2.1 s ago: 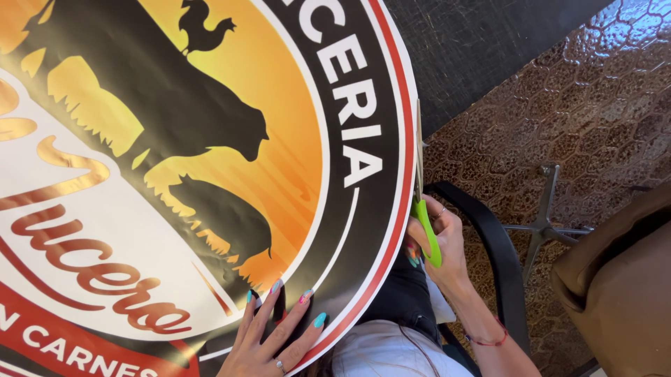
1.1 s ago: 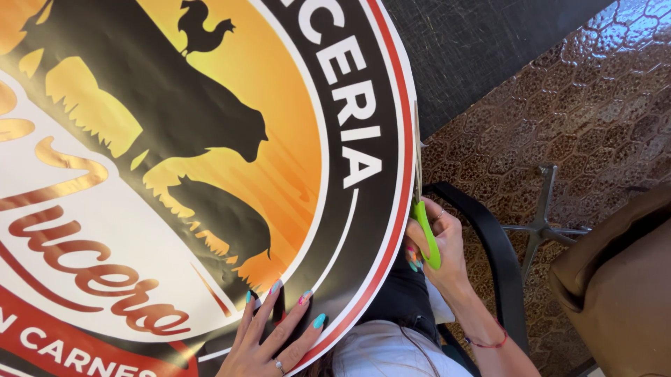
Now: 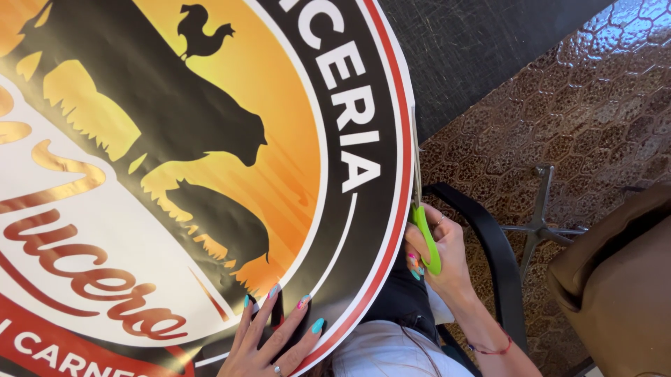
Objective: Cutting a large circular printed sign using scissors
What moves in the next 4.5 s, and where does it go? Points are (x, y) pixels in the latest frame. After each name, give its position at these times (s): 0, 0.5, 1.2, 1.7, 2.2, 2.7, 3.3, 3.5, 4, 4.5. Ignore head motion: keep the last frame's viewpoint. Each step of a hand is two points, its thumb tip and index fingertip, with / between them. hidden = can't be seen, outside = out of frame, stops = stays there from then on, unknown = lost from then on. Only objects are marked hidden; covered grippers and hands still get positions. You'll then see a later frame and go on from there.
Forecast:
large round printed sign: (178, 172) (183, 179) (181, 179) (174, 179) (179, 182) (190, 171) (246, 117) (258, 116) (263, 111) (258, 117)
green-handled scissors: (418, 201) (421, 189) (421, 193) (417, 171) (421, 181) (436, 187) (474, 178) (471, 175) (468, 177) (466, 180)
left hand: (305, 352)/(317, 327) (303, 358)/(315, 344) (300, 358)/(313, 345) (299, 348)/(311, 347) (300, 351)/(297, 328) (298, 353)/(309, 340) (308, 295)/(329, 263) (399, 257)/(439, 217) (414, 246)/(443, 205) (414, 248)/(440, 206)
right hand: (400, 224)/(398, 219) (409, 216)/(403, 196) (406, 217)/(402, 200) (402, 195)/(398, 181) (407, 205)/(403, 187) (420, 211)/(417, 198) (448, 197)/(448, 195) (452, 193)/(445, 194) (445, 195)/(445, 180) (441, 195)/(442, 187)

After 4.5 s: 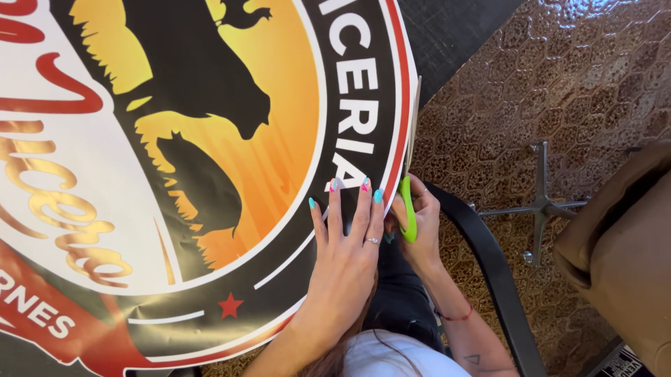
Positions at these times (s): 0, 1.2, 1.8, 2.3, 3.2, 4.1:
large round printed sign: (181, 149) (172, 139) (175, 140) (175, 141) (178, 131) (177, 130)
green-handled scissors: (407, 172) (407, 166) (403, 161) (403, 162) (405, 163) (407, 147)
left hand: (362, 247)/(378, 203) (378, 169)/(393, 116) (369, 162)/(385, 114) (368, 162)/(385, 116) (365, 168)/(385, 121) (364, 168)/(383, 121)
right hand: (384, 191)/(387, 183) (387, 183)/(387, 170) (384, 178)/(386, 168) (383, 178)/(387, 168) (387, 181)/(387, 169) (387, 165)/(390, 160)

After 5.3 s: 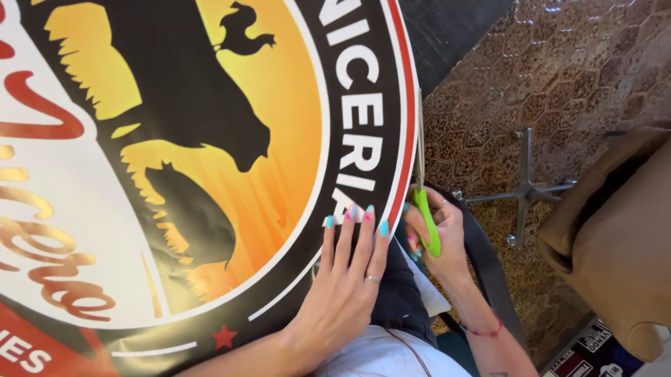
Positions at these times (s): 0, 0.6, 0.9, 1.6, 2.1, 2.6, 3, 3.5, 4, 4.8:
large round printed sign: (180, 165) (179, 165) (177, 160) (171, 144) (172, 143) (174, 142) (170, 140) (170, 137) (173, 138) (165, 172)
green-handled scissors: (420, 184) (420, 171) (422, 173) (422, 165) (424, 155) (427, 156) (428, 157) (429, 155) (430, 160) (459, 204)
left hand: (365, 273)/(384, 230) (367, 284)/(385, 246) (366, 286)/(386, 247) (373, 284)/(384, 254) (372, 282)/(383, 253) (374, 281)/(382, 252) (376, 283)/(382, 253) (373, 285)/(396, 255) (284, 229)/(269, 181) (226, 156)/(171, 108)
right hand: (400, 203)/(401, 196) (403, 193)/(401, 179) (404, 195)/(400, 182) (406, 187)/(401, 175) (408, 178)/(403, 166) (410, 178)/(407, 165) (412, 181)/(410, 166) (414, 180)/(412, 170) (416, 185)/(414, 175) (451, 198)/(445, 193)

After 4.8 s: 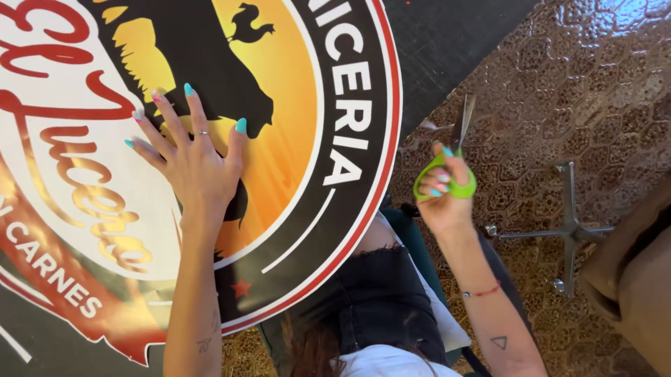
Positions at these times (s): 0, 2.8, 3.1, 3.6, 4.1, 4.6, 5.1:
large round printed sign: (189, 141) (191, 178) (183, 189) (194, 221) (188, 257) (192, 216) (195, 189)
green-handled scissors: (454, 159) (406, 224) (393, 241) (427, 218) (433, 221) (398, 216) (370, 177)
left hand: (236, 126)/(192, 91) (324, 328)/(338, 307) (288, 304)/(329, 299) (295, 335)/(327, 349) outside (352, 244)/(347, 210) (336, 244)/(344, 199)
right hand: (445, 153)/(440, 151) (396, 212)/(392, 205) (379, 226)/(386, 229) (413, 223)/(415, 211) (423, 246)/(412, 222) (386, 248)/(379, 228) (356, 200)/(356, 186)

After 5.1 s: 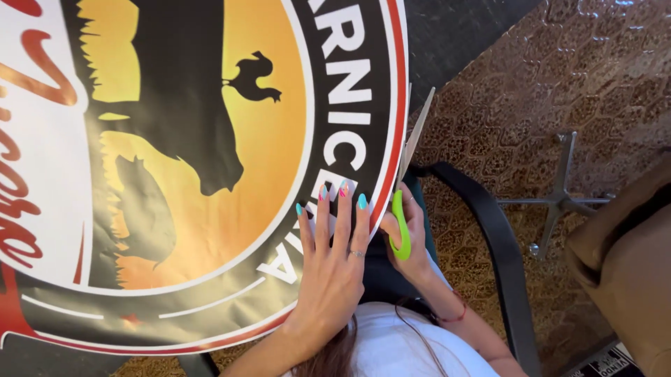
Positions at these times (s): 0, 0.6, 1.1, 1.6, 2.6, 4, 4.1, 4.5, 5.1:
left hand: (341, 253)/(364, 207) (341, 246)/(360, 202) (339, 245)/(357, 201) (341, 251)/(360, 202) (339, 249)/(357, 203) (338, 248)/(354, 204) stops
right hand: (378, 210)/(377, 189) (370, 206)/(372, 187) (366, 203)/(368, 192) (368, 213)/(365, 214) (369, 212)/(367, 195) (363, 211)/(367, 200) stops

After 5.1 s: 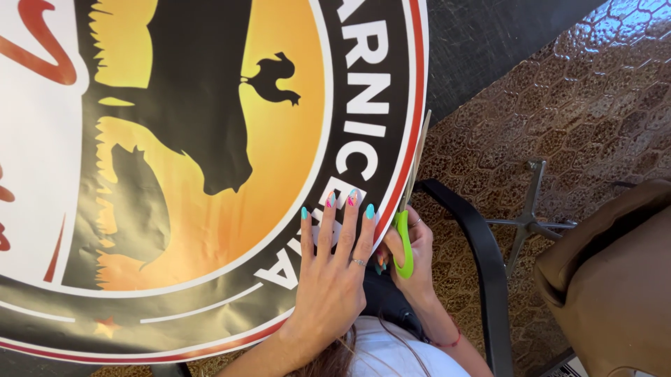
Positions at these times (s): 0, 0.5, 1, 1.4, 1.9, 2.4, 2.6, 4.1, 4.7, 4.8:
large round printed sign: (189, 163) (189, 163) (189, 163) (189, 162) (188, 163) (183, 174) (181, 177) (176, 178) (177, 187) (177, 188)
left hand: (350, 259)/(374, 214) (350, 261)/(373, 215) (350, 259)/(373, 216) (351, 258)/(373, 215) (347, 264)/(369, 218) (340, 281)/(361, 239) (338, 282)/(358, 238) (333, 285)/(355, 241) (323, 301)/(345, 260) (318, 305)/(343, 262)

